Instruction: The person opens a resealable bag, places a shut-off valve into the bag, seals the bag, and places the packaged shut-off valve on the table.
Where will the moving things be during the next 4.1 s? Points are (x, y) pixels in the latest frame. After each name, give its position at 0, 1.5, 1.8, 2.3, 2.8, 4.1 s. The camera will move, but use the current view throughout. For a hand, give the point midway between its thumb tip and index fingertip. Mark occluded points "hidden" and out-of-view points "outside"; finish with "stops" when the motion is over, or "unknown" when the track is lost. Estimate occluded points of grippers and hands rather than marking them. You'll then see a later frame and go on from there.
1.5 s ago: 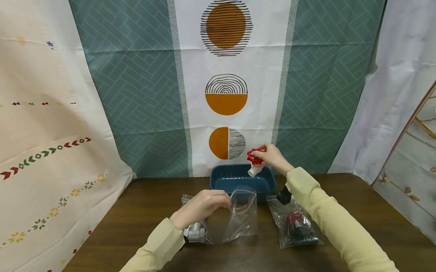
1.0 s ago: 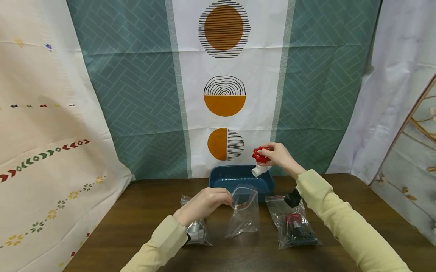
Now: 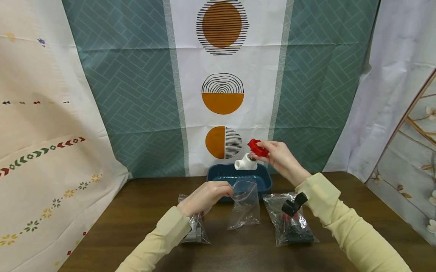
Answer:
white shut-off valve with red handwheel: (251, 156) (246, 186) (247, 190) (247, 199) (247, 208) (247, 212)
right hand: (257, 143) (242, 173) (241, 178) (243, 189) (243, 202) (260, 199)

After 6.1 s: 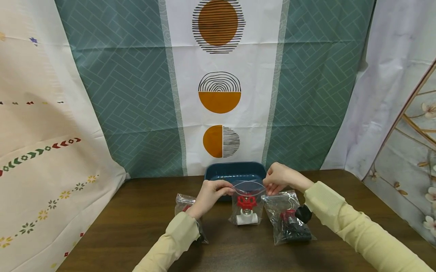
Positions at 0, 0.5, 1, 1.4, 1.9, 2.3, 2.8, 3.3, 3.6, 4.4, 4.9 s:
right hand: (264, 186) (264, 187) (260, 182) (251, 178) (236, 190) (238, 193) (234, 192) (235, 192) (235, 192) (238, 192) (239, 192)

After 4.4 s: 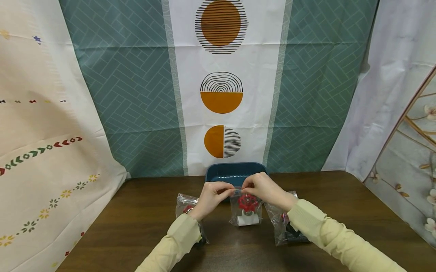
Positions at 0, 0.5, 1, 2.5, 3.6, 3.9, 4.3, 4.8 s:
right hand: (239, 192) (240, 193) (240, 192) (241, 194) (244, 193) (247, 193) stops

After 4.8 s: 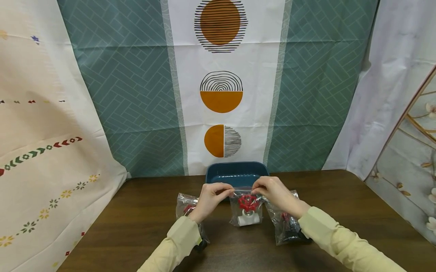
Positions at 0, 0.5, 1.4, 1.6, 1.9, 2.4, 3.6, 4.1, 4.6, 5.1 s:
white shut-off valve with red handwheel: (249, 211) (248, 211) (248, 212) (248, 212) (248, 211) (249, 212) (249, 212) (249, 211) (249, 211) (249, 220)
left hand: (232, 191) (232, 192) (231, 194) (232, 194) (232, 194) (232, 194) (232, 194) (240, 198) stops
right hand: (250, 192) (256, 193) (257, 194) (260, 194) (260, 195) (259, 194) (260, 198) (260, 196) (255, 200) (254, 201)

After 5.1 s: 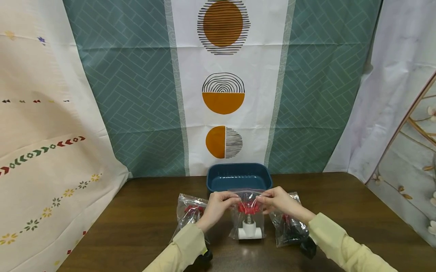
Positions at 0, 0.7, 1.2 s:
white shut-off valve with red handwheel: (249, 221) (248, 231) (248, 232)
left hand: (238, 199) (237, 206) (235, 208)

